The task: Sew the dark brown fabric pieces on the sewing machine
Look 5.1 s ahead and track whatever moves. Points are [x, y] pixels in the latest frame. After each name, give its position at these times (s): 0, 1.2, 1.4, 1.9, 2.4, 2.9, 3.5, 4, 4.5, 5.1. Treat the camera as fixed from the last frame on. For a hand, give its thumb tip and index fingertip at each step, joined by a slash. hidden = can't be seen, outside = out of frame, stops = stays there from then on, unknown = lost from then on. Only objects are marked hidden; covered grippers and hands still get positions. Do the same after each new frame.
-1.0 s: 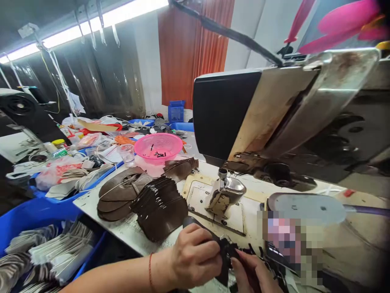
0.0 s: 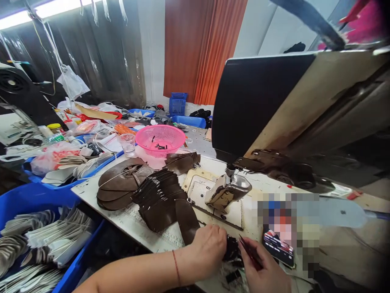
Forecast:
dark brown fabric piece: [188, 223] [188, 223] [188, 223] [188, 223] [203, 241] [199, 224] [201, 220] [203, 204] [215, 159] [232, 158]
red-handled thread snips: [250, 252] [253, 255] [250, 258] [253, 257] [261, 260] [258, 256] [253, 252] [250, 240] [245, 205] [251, 203]
small black tab with metal buckle: hidden [234, 249] [226, 254] [225, 250] [230, 251] [228, 247] [224, 247] [226, 232] [232, 185] [236, 178]
left hand: [219, 251]/[224, 246] [228, 257]/[231, 252] [223, 255]/[225, 251] [188, 251]/[187, 267] [210, 242]/[208, 238] [220, 247]/[214, 226] [222, 245]/[216, 228] [222, 231]/[215, 216] [231, 183]/[227, 173] [240, 177]/[234, 168]
right hand: [241, 246]/[241, 241] [233, 250]/[232, 254] [229, 251]/[230, 258] [232, 250]/[231, 253] [236, 252]/[234, 253] [232, 249]/[232, 249] [228, 246]/[235, 261] [227, 236]/[230, 230] [249, 199]/[234, 190] [244, 196]/[235, 182]

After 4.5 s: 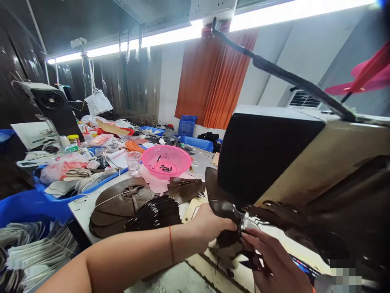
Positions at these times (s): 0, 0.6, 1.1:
dark brown fabric piece: [219, 203] [229, 214] [229, 210]
red-handled thread snips: [256, 261] [264, 260] [270, 255]
small black tab with metal buckle: [240, 229] [245, 220] [246, 219]
left hand: [238, 228]/[234, 213] [249, 222]/[242, 208] [253, 218]/[245, 208]
right hand: [261, 253]/[242, 237] [255, 247]/[244, 227] [256, 237]/[248, 228]

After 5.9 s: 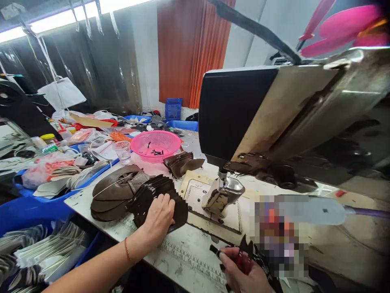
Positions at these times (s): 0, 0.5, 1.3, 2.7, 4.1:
dark brown fabric piece: [171, 215] [172, 218] [195, 262] [194, 237] [207, 194]
red-handled thread snips: [245, 256] [253, 259] [253, 254] [247, 226] [248, 204]
small black tab with metal buckle: [216, 251] [223, 251] [226, 247] [223, 218] [230, 180]
left hand: [169, 217]/[171, 211] [172, 215]/[175, 216] [218, 243]/[215, 241] [216, 218]/[214, 212] [229, 182]/[226, 176]
right hand: [222, 250]/[222, 254] [229, 250]/[233, 251] [230, 244]/[233, 248] [222, 223]/[227, 217] [236, 188]/[232, 183]

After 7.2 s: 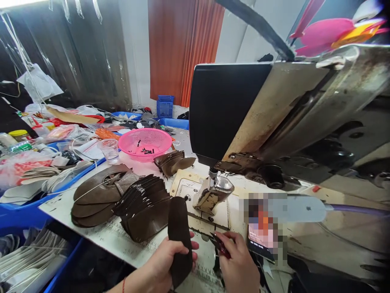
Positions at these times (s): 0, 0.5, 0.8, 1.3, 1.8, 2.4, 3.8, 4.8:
dark brown fabric piece: [180, 240] [189, 234] [189, 236] [185, 229] [183, 231] [183, 231] [183, 230] [192, 185]
red-handled thread snips: [222, 246] [228, 252] [226, 248] [226, 244] [220, 247] [234, 248] [227, 248] [217, 222]
small black tab with metal buckle: hidden [207, 245] [209, 247] [206, 245] [205, 246] [215, 249] [210, 252] [209, 203]
left hand: [189, 250]/[191, 234] [208, 245]/[201, 233] [208, 247]/[200, 232] [207, 246]/[196, 227] [206, 249]/[196, 228] [200, 246]/[198, 232] [207, 255]/[201, 233] [207, 202]/[206, 192]
right hand: [225, 247]/[215, 233] [212, 242]/[214, 235] [212, 247]/[209, 240] [210, 247]/[207, 239] [205, 249]/[205, 247] [218, 246]/[219, 251] [210, 246]/[214, 256] [224, 212]/[208, 202]

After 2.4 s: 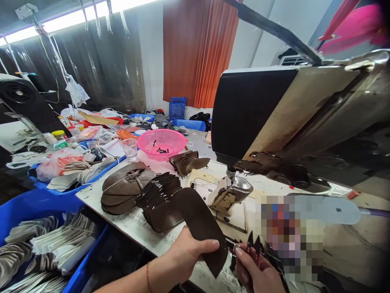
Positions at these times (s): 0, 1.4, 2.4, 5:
dark brown fabric piece: [201, 226] [202, 225] [210, 183] [211, 252]
red-handled thread snips: [253, 249] [247, 246] [236, 220] hidden
small black tab with metal buckle: [233, 248] [228, 249] [227, 201] hidden
left hand: [219, 240]/[216, 229] [226, 249]/[219, 230] [225, 200]/[224, 191] [216, 256]/[216, 261]
right hand: [236, 245]/[236, 250] [228, 242]/[233, 254] [243, 212]/[227, 200] unknown

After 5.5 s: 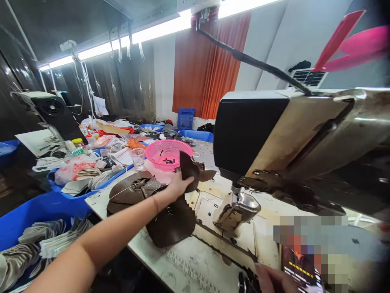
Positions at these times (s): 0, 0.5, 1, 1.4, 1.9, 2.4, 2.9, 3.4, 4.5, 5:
dark brown fabric piece: [190, 171] [198, 173] [199, 178] stops
red-handled thread snips: hidden outside [247, 264] [238, 261] [259, 266] [255, 270] [254, 281] [245, 271] hidden hidden
small black tab with metal buckle: hidden hidden hidden [222, 251] [235, 255] [232, 257] [230, 268] [225, 263] [219, 260] hidden
left hand: [196, 182]/[195, 181] [198, 175]/[195, 168] [219, 261]/[220, 263] [215, 253]/[219, 248] [237, 256]/[235, 254] [229, 261]/[231, 252] [232, 266]/[233, 265] [231, 268]/[225, 263] [213, 259]/[217, 258] [187, 227]/[186, 224]

